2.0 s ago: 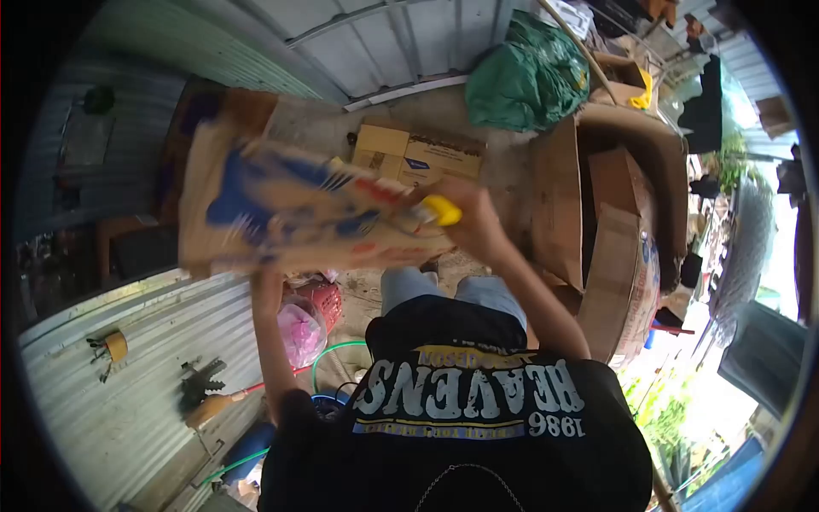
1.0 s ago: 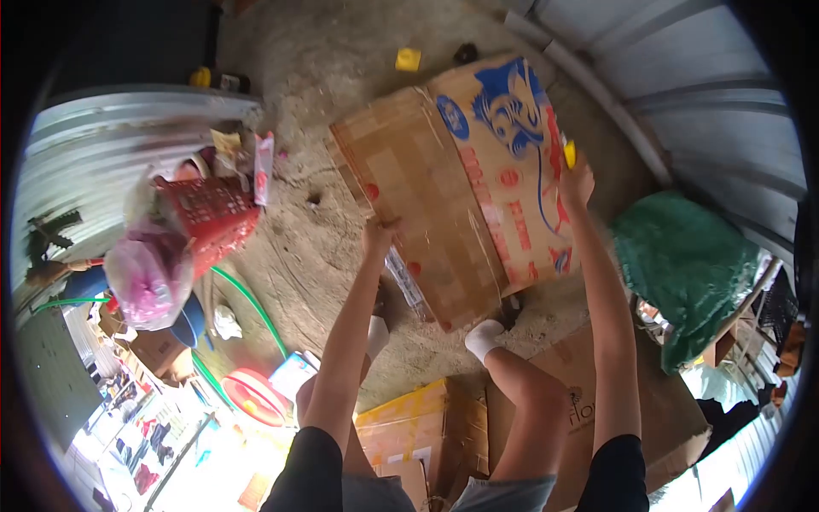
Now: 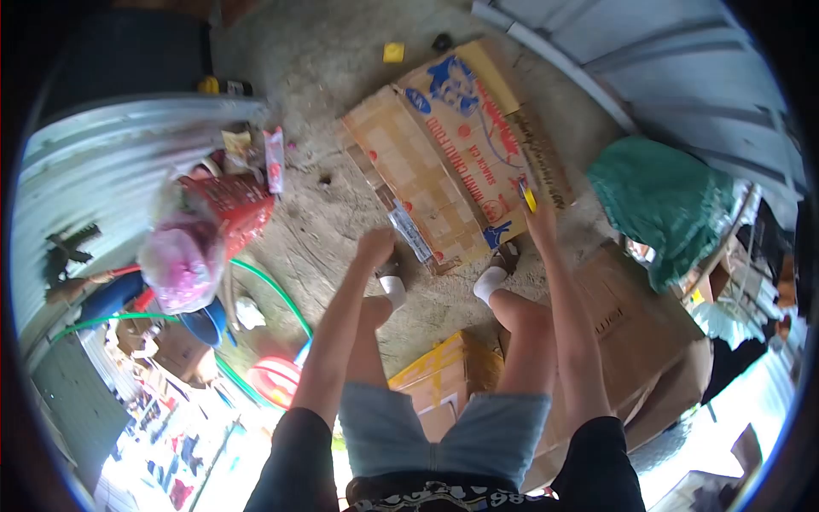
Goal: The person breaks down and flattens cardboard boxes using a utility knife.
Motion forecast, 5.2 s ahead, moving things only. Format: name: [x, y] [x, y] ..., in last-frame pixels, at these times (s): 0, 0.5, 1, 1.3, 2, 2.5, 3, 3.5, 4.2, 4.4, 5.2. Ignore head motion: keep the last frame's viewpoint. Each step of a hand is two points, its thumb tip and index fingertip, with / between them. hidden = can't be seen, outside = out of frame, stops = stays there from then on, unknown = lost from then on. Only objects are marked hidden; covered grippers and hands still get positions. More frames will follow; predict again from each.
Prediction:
yellow utility knife: [530, 200] [549, 439] [518, 501] [466, 499] outside outside outside outside [646, 429] [663, 394] [602, 407]
torn cardboard box with fish print: [578, 462] [578, 462] [578, 462] [552, 456] outside outside [638, 472] [663, 476] [704, 411] [700, 375] [690, 405]
left hand: [394, 242]/[394, 227] [385, 409]/[396, 392] [472, 377]/[469, 366] [580, 469]/[581, 458] outside/[615, 511] outside/[631, 506] [684, 476]/[691, 467] [705, 437]/[709, 432] unknown
right hand: [523, 202]/[530, 194] [540, 441]/[541, 437] [524, 500]/[518, 501] [481, 497]/[455, 497] outside outside outside outside [653, 432]/[637, 425] [666, 403]/[646, 394] [618, 395]/[613, 395]

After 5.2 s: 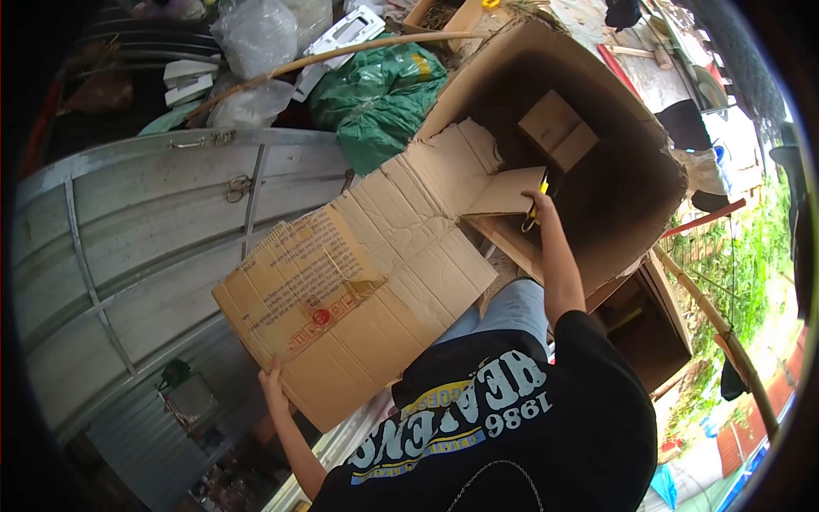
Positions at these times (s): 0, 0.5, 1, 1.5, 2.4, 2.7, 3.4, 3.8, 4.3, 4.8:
yellow utility knife: [536, 205] [532, 259] [489, 306] [466, 351] [394, 250] [395, 242] [446, 213] [447, 259] [462, 356] [469, 402]
torn cardboard box with fish print: [371, 282] [391, 291] [398, 310] [432, 361] [428, 271] [431, 270] [431, 256] stops
left hand: [274, 358]/[275, 353] [298, 345]/[291, 337] [329, 362]/[319, 349] [363, 425]/[353, 418] [384, 355]/[379, 358] [443, 376]/[441, 380] [341, 397]/[332, 394] [299, 380]/[295, 376] [261, 366]/[259, 360] [293, 323]/[295, 315]
right hand: [521, 189]/[524, 193] [518, 265]/[510, 231] [497, 326]/[477, 298] [473, 360]/[449, 347] [396, 255]/[394, 248] [395, 248]/[394, 240] [449, 221]/[447, 214] [442, 268]/[444, 263] [456, 360]/[458, 358] [463, 398]/[464, 394]

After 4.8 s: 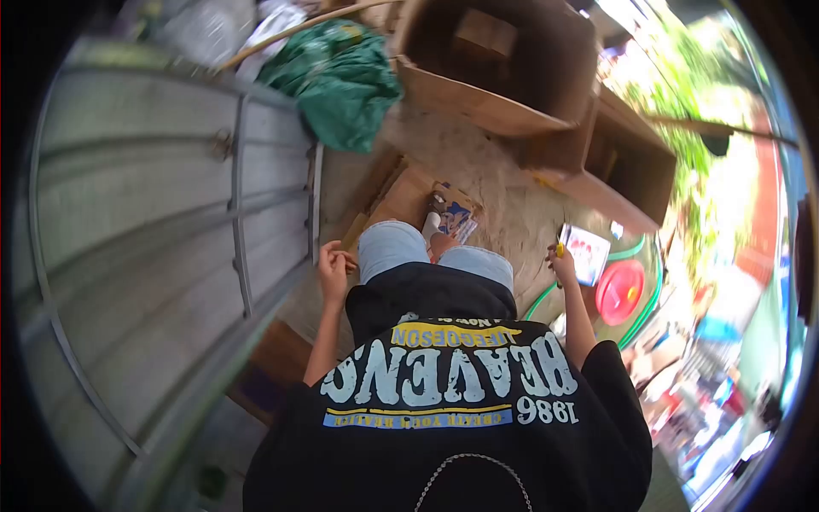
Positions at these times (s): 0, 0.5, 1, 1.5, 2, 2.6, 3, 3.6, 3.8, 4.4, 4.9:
yellow utility knife: [559, 251] [480, 384] [487, 362] [489, 348] [517, 322] [540, 205] [488, 113] [479, 82] [491, 82] [490, 69] [447, 65]
left hand: [340, 254]/[339, 243] [337, 217]/[343, 208] [254, 243]/[255, 234] [298, 238]/[302, 228] [356, 211]/[361, 201] [332, 223]/[333, 214] [360, 263]/[359, 261] [542, 265]/[546, 268] [494, 261]/[496, 264] unknown
right hand: [551, 251]/[549, 249] [471, 384]/[472, 382] [479, 363]/[480, 360] [481, 348]/[484, 344] [512, 321]/[511, 319] [534, 203]/[536, 203] [492, 121]/[493, 115] [481, 86]/[483, 83] [491, 86]/[495, 83] [493, 76]/[493, 75] [453, 68]/[451, 64]

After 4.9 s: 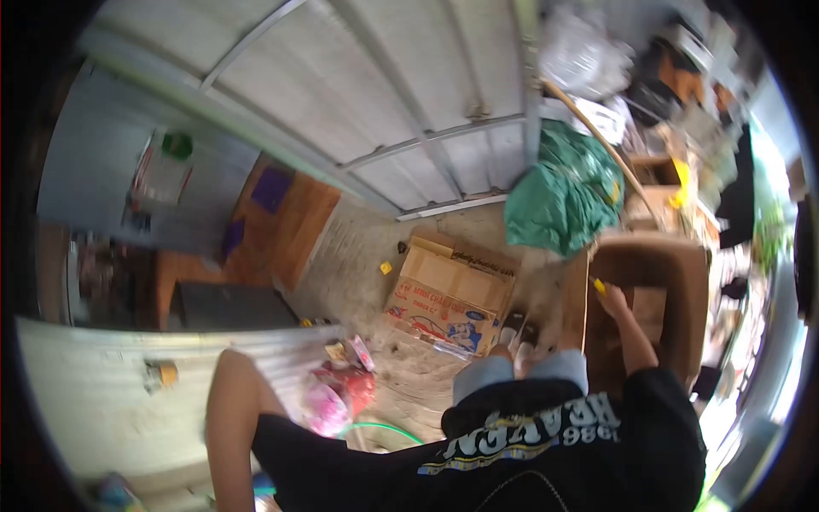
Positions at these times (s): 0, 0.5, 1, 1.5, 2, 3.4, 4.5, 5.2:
yellow utility knife: [599, 287] [536, 292] [479, 284] [453, 304] [458, 283] [453, 291] [479, 268] [478, 263]
torn cardboard box with fish print: [448, 300] [448, 300] [448, 300] [454, 306] [453, 286] [472, 295] [466, 310] [482, 291]
left hand: outside [368, 374]/[371, 368] [445, 347]/[444, 350] [448, 332]/[447, 334] [458, 308]/[453, 306] [432, 331]/[436, 335] [448, 330]/[441, 342] [454, 310]/[434, 305]
right hand: [597, 293]/[601, 290] [533, 297]/[543, 292] [476, 291]/[482, 290] [447, 310]/[456, 310] [458, 291]/[463, 288] [454, 296]/[451, 286] [472, 271]/[477, 270] [475, 268]/[478, 261]

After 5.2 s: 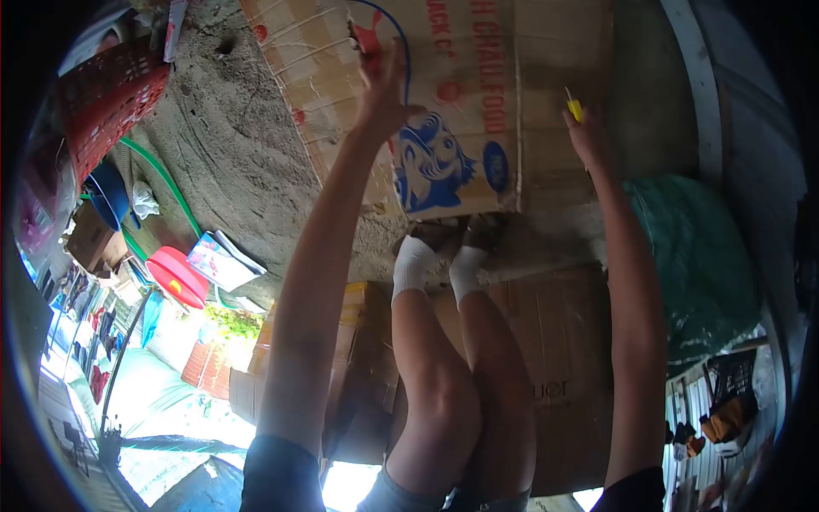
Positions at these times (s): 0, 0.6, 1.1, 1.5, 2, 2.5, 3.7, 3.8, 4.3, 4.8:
yellow utility knife: [575, 111] [564, 109] [566, 128] [580, 420] [647, 480] outside [505, 503] [498, 502] outside hidden
torn cardboard box with fish print: [486, 96] [511, 78] [500, 91] [498, 55] stops
left hand: [416, 102]/[394, 43] [427, 118]/[426, 48] [417, 97]/[419, 48] [301, 433]/[289, 397] [131, 498]/[97, 420] unknown
right hand: [561, 106]/[578, 105] [546, 102]/[559, 102] [561, 128]/[571, 110] [578, 425]/[589, 410] [636, 491]/[649, 468] outside [511, 501]/[510, 497] [501, 502]/[500, 497] outside unknown

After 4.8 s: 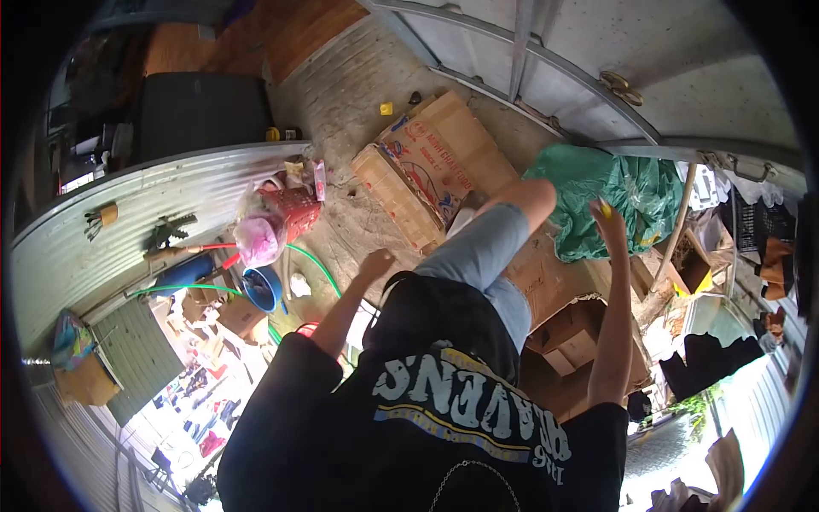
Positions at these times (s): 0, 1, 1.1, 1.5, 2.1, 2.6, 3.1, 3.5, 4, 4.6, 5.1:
yellow utility knife: [605, 211] [454, 174] [449, 175] [436, 173] [480, 142] [485, 141] [483, 140] [465, 189] [457, 249] [374, 395] [418, 415]
left hand: [394, 258]/[389, 255] [420, 175]/[418, 177] [425, 179]/[424, 182] [422, 167]/[422, 170] [389, 184]/[388, 181] [415, 186]/[409, 190] [422, 188]/[402, 181] [420, 226]/[411, 225] [334, 212]/[335, 200] [336, 240]/[337, 233] [412, 316]/[416, 311]
right hand: [592, 205]/[592, 211] [445, 176]/[450, 176] [439, 177]/[445, 174] [425, 178]/[432, 162] [467, 147]/[473, 147] [478, 144]/[486, 141] [479, 142]/[483, 131] [463, 191]/[468, 180] [444, 240]/[453, 244] [369, 387]/[366, 388] [412, 412]/[414, 410]

